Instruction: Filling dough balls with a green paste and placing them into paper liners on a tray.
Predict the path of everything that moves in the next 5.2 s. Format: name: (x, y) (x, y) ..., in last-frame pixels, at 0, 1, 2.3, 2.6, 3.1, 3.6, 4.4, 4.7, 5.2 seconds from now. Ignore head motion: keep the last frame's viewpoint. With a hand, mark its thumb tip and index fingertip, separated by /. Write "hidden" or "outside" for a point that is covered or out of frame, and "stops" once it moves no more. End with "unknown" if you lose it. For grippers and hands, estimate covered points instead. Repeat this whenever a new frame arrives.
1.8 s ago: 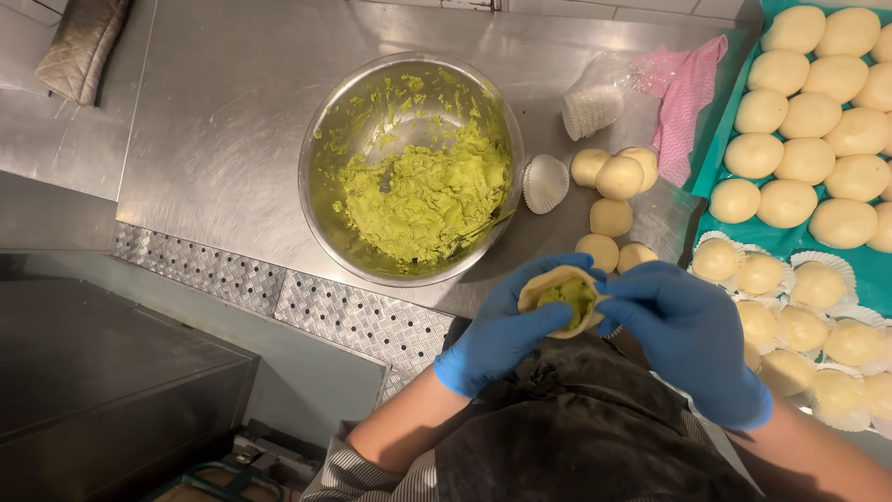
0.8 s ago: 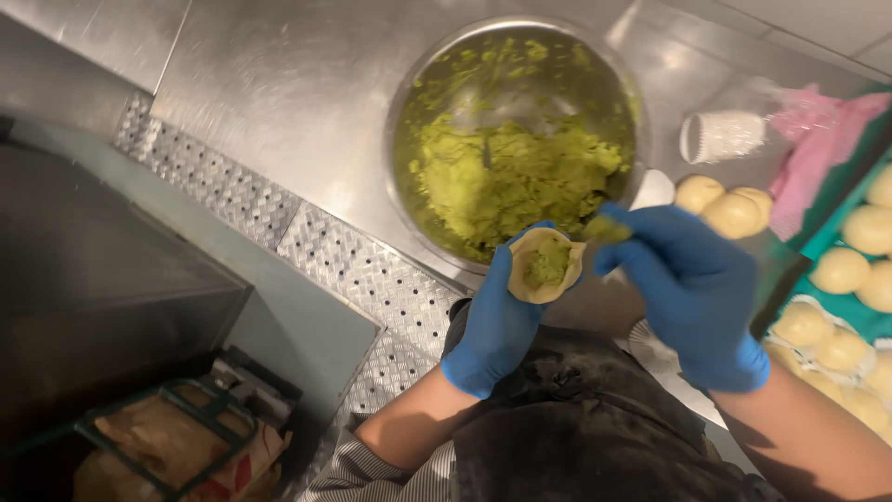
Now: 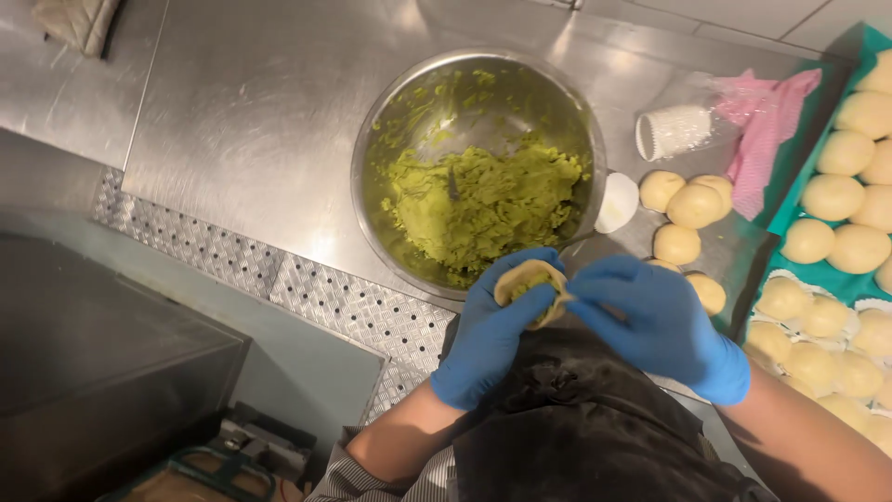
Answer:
dough bun with green filling: (531, 293) (673, 356) (695, 374) (692, 339) (693, 372) (697, 369) (688, 399) (697, 363) (684, 377)
left hand: (540, 287)/(543, 257) (675, 328)/(716, 327) (724, 377)/(729, 388) (692, 348)/(713, 306) (707, 368)/(718, 311) (700, 388)/(732, 352) (699, 318)/(759, 316) (650, 294)/(733, 275) (632, 264)/(751, 292)
right hand: (575, 309)/(574, 301) (710, 349)/(704, 335) (696, 385)/(677, 323) (721, 350)/(724, 331) (707, 388)/(689, 335) (704, 415)/(704, 392) (698, 419)/(701, 395) (690, 393)/(721, 341) (701, 423)/(704, 378)

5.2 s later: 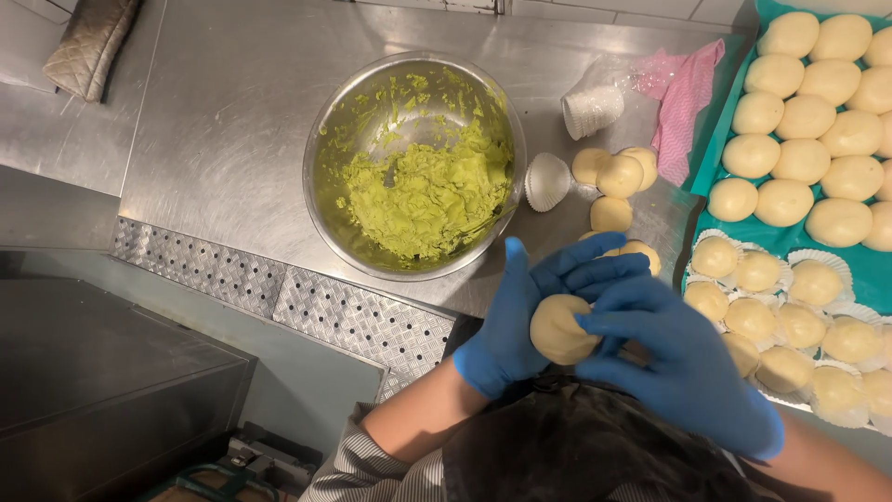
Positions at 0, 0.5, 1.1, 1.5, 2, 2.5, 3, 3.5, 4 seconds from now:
dough bun with green filling: (564, 329) (564, 279) (566, 268) (544, 299) (533, 304) (609, 273) (758, 311) (680, 370) (659, 363)
white fluted paper liner: (597, 288) (597, 288) (597, 288) (597, 288) (597, 288) (600, 295) (603, 301) (636, 330) (630, 323)
small stack of white paper liners: (597, 290) (597, 290) (597, 290) (597, 290) (597, 290) (600, 297) (601, 303) (633, 334) (624, 330)
left hand: (512, 230)/(616, 244) (503, 238)/(572, 216) (532, 208)/(597, 191) (506, 229)/(580, 234) (495, 243)/(553, 244) (563, 205)/(650, 222) (594, 289)/(562, 295) (615, 320)/(594, 305) (610, 330)/(605, 314)
right hand: (586, 372)/(583, 328) (581, 320)/(590, 281) (586, 300)/(584, 277) (560, 333)/(554, 299) (559, 329)/(553, 296) (626, 302)/(624, 279) (806, 311)/(756, 264) (663, 323)/(652, 325) (662, 349)/(635, 329)

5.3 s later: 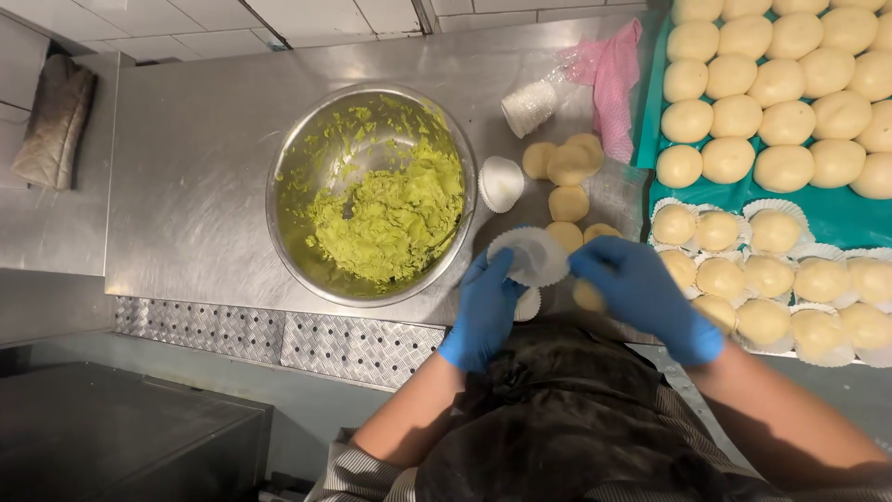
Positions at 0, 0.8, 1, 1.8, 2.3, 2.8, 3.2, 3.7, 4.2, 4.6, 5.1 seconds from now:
dough bun with green filling: (590, 294) (567, 271) (563, 268) (817, 193) (821, 192) (802, 204) (809, 216) stops
pale round dough piece: (602, 234) (602, 234) (602, 234) (602, 234) (602, 234) (602, 234) (602, 234) (602, 234) (603, 253) (563, 240) (579, 286)
white fluted paper liner: (528, 257) (557, 271) (561, 272) (816, 193) (826, 194) (800, 203) (816, 216) stops
left hand: (507, 251)/(508, 243) (538, 258)/(550, 237) (550, 270)/(555, 245) (555, 264)/(565, 249) (533, 267)/(546, 256) (532, 262)/(545, 254) (532, 264)/(545, 254) (513, 270)/(529, 258) (520, 273)/(533, 261) (556, 259)/(550, 205) (570, 277)/(554, 234)
right hand: (577, 264)/(575, 266) (571, 280)/(577, 246) (566, 267)/(574, 238) (843, 188)/(843, 187) (738, 223)/(756, 197) (800, 216)/(798, 192) (710, 172)/(726, 142) (634, 202)/(627, 174) (598, 270)/(605, 249) (590, 260)/(607, 201) (582, 283)/(575, 253)

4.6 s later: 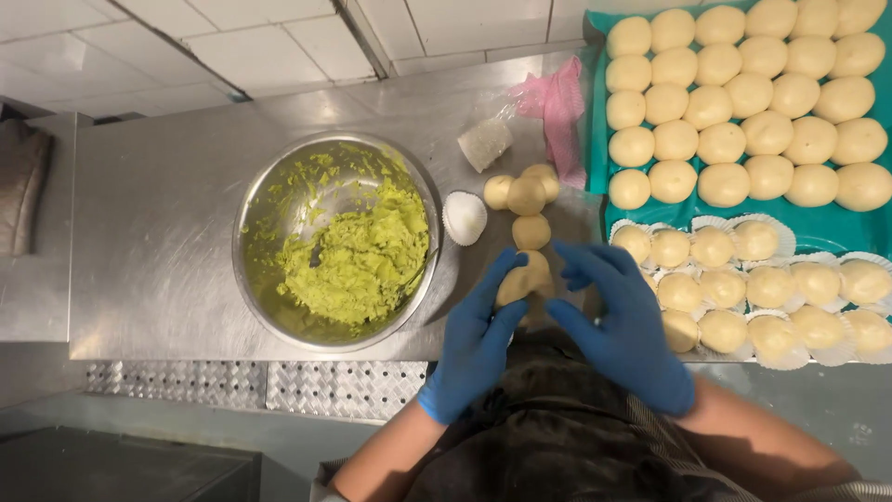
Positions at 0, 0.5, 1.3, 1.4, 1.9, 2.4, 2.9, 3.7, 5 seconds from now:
pale round dough piece: (520, 284) (541, 324) (548, 317) (549, 319) (554, 319) (551, 340) (529, 350) (319, 368) (248, 341)
left hand: (518, 299)/(509, 247) (535, 313)/(518, 272) (527, 316)/(530, 300) (526, 322)/(528, 297) (537, 335)/(520, 291) (528, 345)/(529, 321) (512, 364)/(516, 337) (324, 374)/(324, 353) (249, 342)/(267, 314)
right hand: (551, 298)/(560, 242) (547, 318)/(538, 289) (543, 330)/(555, 268) (551, 316)/(552, 301) (555, 315)/(554, 304) (561, 344)/(549, 315) (539, 370)/(533, 305) (371, 389)/(360, 339) (410, 312)/(415, 290)

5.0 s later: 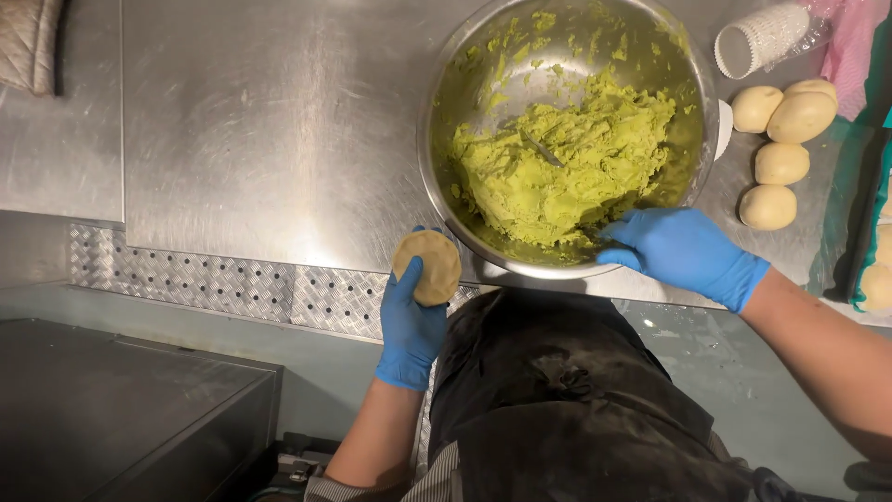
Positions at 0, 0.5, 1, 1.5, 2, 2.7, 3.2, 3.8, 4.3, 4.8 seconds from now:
pale round dough piece: (428, 266) (424, 266) (429, 266) (430, 268) (405, 267) (461, 251) (417, 265) (416, 272) (425, 270) (485, 244)
metal spoon: (613, 237) (560, 205) (505, 213) (514, 170) (527, 198) (492, 292) (610, 243) (605, 224) (603, 194) (521, 300)
left hand: (418, 267)/(420, 235) (418, 267)/(422, 233) (413, 252)/(418, 233) (409, 253)/(419, 237) (379, 268)/(398, 234) (449, 243)/(457, 206) (395, 256)/(413, 220) (373, 266)/(405, 237) (392, 257)/(419, 236) (488, 247)/(486, 212)
right hand: (609, 259)/(608, 234) (573, 194)/(562, 203) (504, 204)/(525, 226) (501, 155)/(505, 189) (541, 173)/(525, 195) (527, 303)/(518, 305) (655, 246)/(629, 251) (642, 223)/(621, 229) (654, 176)/(630, 185) (525, 366)/(518, 328)

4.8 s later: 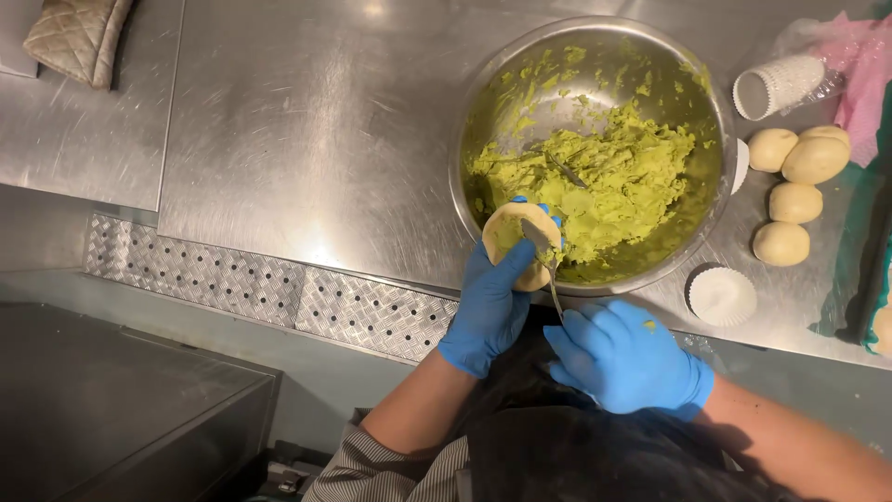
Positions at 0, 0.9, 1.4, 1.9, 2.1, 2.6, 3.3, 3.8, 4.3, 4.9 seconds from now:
pale round dough piece: (521, 245) (517, 248) (527, 259) (537, 264) (511, 261) (602, 276) outside outside outside outside
metal spoon: (556, 300) (580, 304) (642, 278) (667, 255) (725, 233) (681, 246) hidden hidden hidden hidden
left hand: (526, 248)/(523, 217) (540, 268)/(524, 214) (528, 266)/(538, 210) (532, 268)/(546, 221) (511, 263)/(511, 223) (600, 276)/(611, 234) outside outside outside outside
right hand: (554, 367)/(550, 328) (618, 366)/(598, 349) (714, 271)/(680, 304) (754, 241)/(742, 263) (784, 213)/(746, 237) (745, 273)/(776, 236) outside outside outside outside

